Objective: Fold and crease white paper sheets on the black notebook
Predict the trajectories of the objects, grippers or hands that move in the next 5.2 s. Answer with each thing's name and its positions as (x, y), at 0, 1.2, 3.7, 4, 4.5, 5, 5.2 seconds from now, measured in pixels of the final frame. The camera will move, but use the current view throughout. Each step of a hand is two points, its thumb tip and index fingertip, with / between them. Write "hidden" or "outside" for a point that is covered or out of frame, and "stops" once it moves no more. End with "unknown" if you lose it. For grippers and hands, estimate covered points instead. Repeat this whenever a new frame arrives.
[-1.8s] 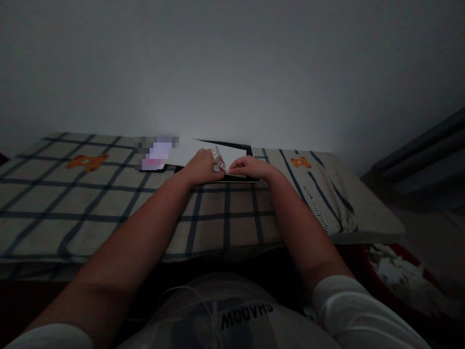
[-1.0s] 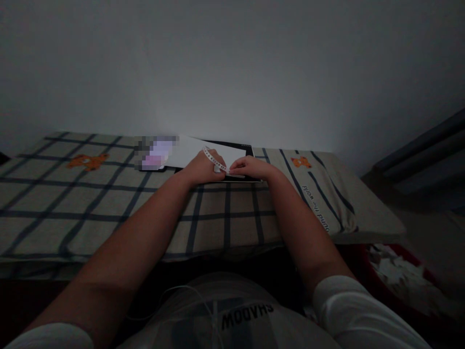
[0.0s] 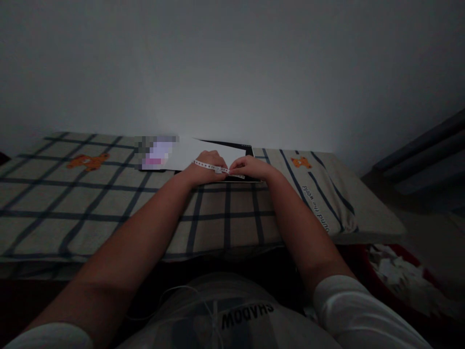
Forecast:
white paper sheet: (201, 148) (202, 153) (212, 161) (216, 168) (211, 147) stops
perforated white paper strip: (219, 170) (220, 172) (233, 159) (231, 162) (227, 164) stops
left hand: (226, 174)/(225, 172) (227, 177)/(224, 180) (185, 131)/(194, 129) (226, 153)/(223, 154) (227, 156)/(227, 160) (225, 160)/(225, 164) (224, 160)/(224, 164)
right hand: (230, 174)/(230, 176) (229, 176)/(229, 177) (236, 152)/(232, 154) (233, 155)/(230, 156) (228, 157)/(227, 154) (228, 160)/(227, 161) (227, 161)/(227, 161)

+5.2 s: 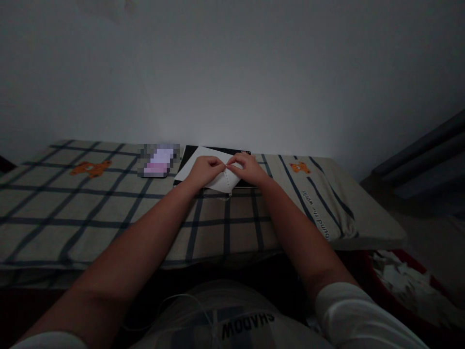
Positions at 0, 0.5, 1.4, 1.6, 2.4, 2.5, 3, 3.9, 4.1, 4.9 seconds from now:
perforated white paper strip: (228, 173) (227, 173) (227, 174) (228, 175) (227, 176) (227, 177) (228, 177) (226, 182) stops
right hand: (227, 167)/(227, 167) (227, 168)/(228, 167) (229, 170)/(230, 167) (229, 171)/(230, 167) (231, 170)/(231, 167) (231, 171)/(231, 168) (230, 170)/(231, 168) (231, 172)/(233, 171) (231, 172)/(233, 172) (231, 174)/(239, 175)

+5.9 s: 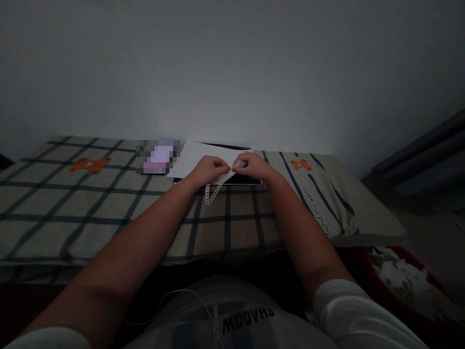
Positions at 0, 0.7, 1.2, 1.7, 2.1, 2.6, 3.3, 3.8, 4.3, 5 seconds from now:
perforated white paper strip: (222, 184) (219, 182) (222, 188) (220, 188) (220, 189) (222, 186) (224, 181) (227, 181) (224, 171) (234, 160)
left hand: (229, 168)/(227, 172) (231, 165)/(231, 170) (231, 165)/(231, 168) (229, 162)/(228, 165) (224, 156)/(224, 157) (228, 158)/(227, 158) (232, 166)/(233, 161) (232, 171)/(237, 165) (236, 171)/(233, 175) (233, 171)/(227, 172)
right hand: (233, 170)/(234, 169) (233, 170)/(234, 169) (234, 171)/(234, 171) (234, 171)/(233, 171) (232, 175)/(237, 179) (233, 156)/(234, 161) (237, 151)/(239, 152) (236, 153)/(238, 154) (237, 154)/(238, 154) (236, 153)/(235, 157)

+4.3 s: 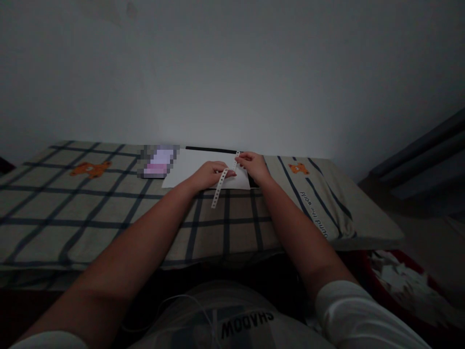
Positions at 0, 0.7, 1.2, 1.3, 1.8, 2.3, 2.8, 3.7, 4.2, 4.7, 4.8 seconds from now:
perforated white paper strip: (224, 174) (233, 164) (232, 164) (232, 164) (230, 164) (230, 162) (233, 162) (228, 165) (220, 165) (230, 167) (231, 167)
left hand: (235, 175)/(232, 179) (232, 175)/(226, 176) (231, 179)/(229, 174) (231, 180)/(230, 174) (234, 172)/(230, 172) (224, 160)/(226, 163) (227, 168)/(226, 169) (229, 167)/(228, 168) (225, 161)/(223, 154) (231, 167)/(225, 178) (231, 170)/(225, 181)
right hand: (236, 159)/(237, 159) (235, 157)/(235, 161) (237, 157)/(235, 160) (236, 157)/(235, 161) (234, 159)/(235, 163) (234, 159)/(234, 162) (240, 153)/(239, 155) (232, 161)/(231, 164) (229, 167)/(231, 171) (232, 163)/(232, 166) (233, 162)/(233, 165)

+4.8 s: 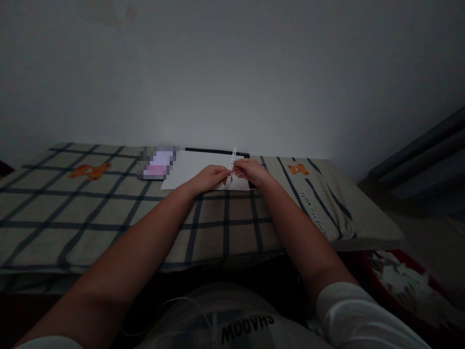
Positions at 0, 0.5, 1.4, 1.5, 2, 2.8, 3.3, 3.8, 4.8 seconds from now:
perforated white paper strip: (231, 169) (232, 169) (232, 172) (232, 169) (234, 165) (235, 165) (235, 165) (236, 164) (239, 162)
left hand: (231, 171)/(225, 182) (231, 174)/(228, 183) (230, 179)/(223, 187) (230, 174)/(224, 182) (233, 170)/(233, 172) (230, 175)/(229, 178) (228, 172)/(230, 174) (231, 176)/(230, 178) (231, 180)/(233, 174)
right hand: (232, 163)/(233, 167) (234, 161)/(235, 164) (234, 159)/(235, 163) (233, 159)/(236, 163) (234, 156)/(237, 161) (236, 153)/(239, 158) (241, 151)/(242, 156) (241, 151)/(242, 155) (244, 150)/(246, 154)

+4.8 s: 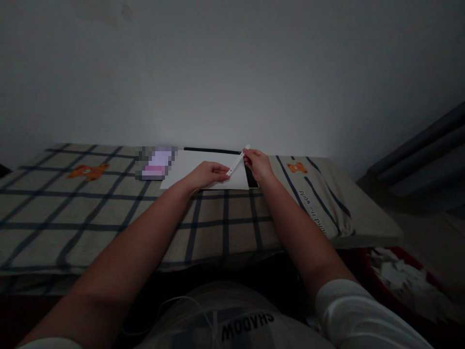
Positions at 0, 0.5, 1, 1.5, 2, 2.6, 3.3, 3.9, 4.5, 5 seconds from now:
perforated white paper strip: (238, 161) (239, 161) (240, 163) (238, 161) (227, 162) (225, 167) (226, 170) (229, 163) stops
left hand: (231, 179)/(232, 173) (231, 178)/(234, 171) (232, 181)/(236, 171) (233, 174)/(237, 173) (228, 168)/(227, 155) (227, 165)/(222, 151) (227, 164)/(224, 155) (229, 171)/(229, 169) (229, 174)/(230, 158) (228, 170)/(231, 167)
right hand: (243, 149)/(245, 153) (244, 149)/(246, 153) (249, 149)/(249, 152) (243, 151)/(244, 153) (230, 159)/(230, 160) (228, 160)/(227, 165) (228, 161)/(227, 164) (233, 155)/(232, 160) stops

